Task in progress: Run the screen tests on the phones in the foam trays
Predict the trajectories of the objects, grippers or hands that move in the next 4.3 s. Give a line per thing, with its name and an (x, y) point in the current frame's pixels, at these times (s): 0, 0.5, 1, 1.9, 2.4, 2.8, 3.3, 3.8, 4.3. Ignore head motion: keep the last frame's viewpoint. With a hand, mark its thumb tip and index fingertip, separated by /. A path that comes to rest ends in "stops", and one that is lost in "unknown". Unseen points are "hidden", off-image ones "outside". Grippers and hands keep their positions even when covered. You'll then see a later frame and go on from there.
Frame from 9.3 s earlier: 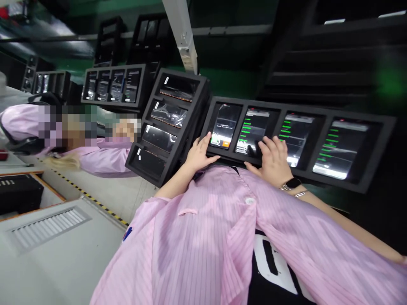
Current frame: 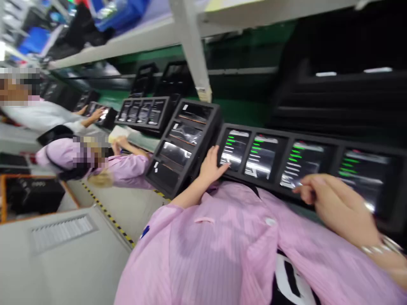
left hand: (231, 164)/(219, 146) (233, 165)/(225, 148) (242, 171)/(230, 150) (238, 158)/(231, 142) (237, 153)/(232, 140) (234, 150)/(227, 135) (253, 121)/(250, 116) (291, 118)/(283, 120) (238, 141)/(235, 130)
right hand: (311, 178)/(302, 188) (274, 182)/(273, 174) (265, 187)/(264, 189) (251, 173)/(258, 159) (256, 171)/(267, 157) (305, 180)/(328, 165) outside (313, 124)/(310, 132) outside

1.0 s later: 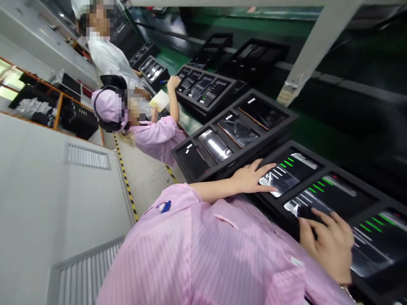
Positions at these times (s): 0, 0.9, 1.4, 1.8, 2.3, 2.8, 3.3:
left hand: (278, 192)/(275, 164) (281, 177)/(282, 157) (283, 172)/(285, 156) (280, 167)/(282, 147) (336, 148)/(331, 138) (397, 168)/(374, 165) (301, 161)/(301, 147)
right hand: (300, 223)/(297, 224) (289, 200)/(308, 191) (297, 202)/(321, 194) (360, 244)/outside outside outside/(404, 195) outside

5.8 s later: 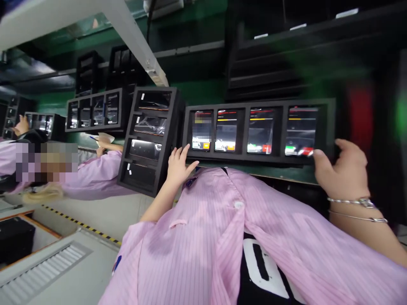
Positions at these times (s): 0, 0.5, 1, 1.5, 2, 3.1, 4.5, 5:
black foam tray holding four phones: (245, 130) (245, 130) (245, 130) (245, 130) (245, 130) (255, 112) (321, 130) outside
left hand: (198, 161)/(188, 145) (222, 158)/(220, 143) (204, 147)/(191, 132) (204, 149)/(195, 136) (202, 147)/(193, 133) (176, 134)/(172, 129) (218, 130)/(218, 121) outside
right hand: (311, 153)/(328, 140) (263, 158)/(264, 145) (251, 159)/(253, 144) (220, 158)/(221, 142) (235, 158)/(245, 139) (402, 134)/(403, 121) unknown

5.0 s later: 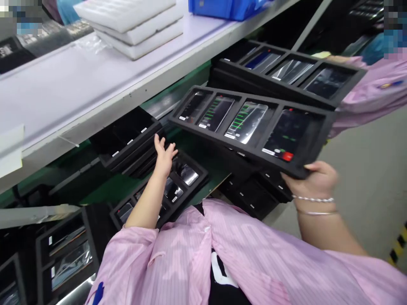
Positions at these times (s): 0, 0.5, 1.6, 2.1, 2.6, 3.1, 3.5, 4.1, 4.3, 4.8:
black foam tray holding four phones: (237, 119) (224, 137) hidden hidden (202, 161) stops
left hand: (171, 143)/(155, 133) (146, 214)/(135, 206) (170, 200)/(167, 191) (169, 201)/(163, 193) (166, 227)/(159, 219) (160, 211)/(151, 205) (160, 216)/(145, 209) (159, 220)/(144, 216) (147, 231)/(130, 231) (149, 237)/(140, 234)
right hand: (306, 166)/(298, 146) (256, 158)/(262, 145) (183, 205)/(183, 190) (183, 203)/(179, 186) (189, 202)/(188, 194) (179, 188)/(178, 181) (179, 200)/(174, 186) (174, 201)/(171, 187) (181, 203)/(178, 188) (195, 192)/(193, 178)

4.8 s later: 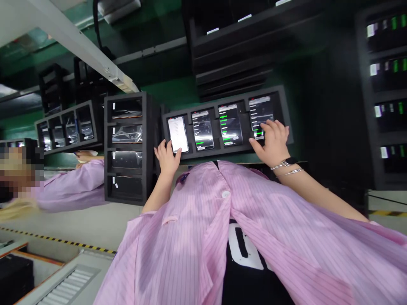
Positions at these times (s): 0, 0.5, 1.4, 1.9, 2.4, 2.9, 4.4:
left hand: (180, 149)/(172, 141) (182, 151)/(176, 141) (204, 143)/(198, 131) (197, 137)/(184, 122) (203, 145)/(194, 132) (205, 142)/(195, 128) (212, 149)/(206, 136)
right hand: (251, 140)/(260, 124) (254, 134)/(261, 119) (234, 132)/(238, 123) (235, 133)/(241, 115) (225, 142)/(227, 126) (227, 138)/(234, 121) (235, 148)/(240, 129)

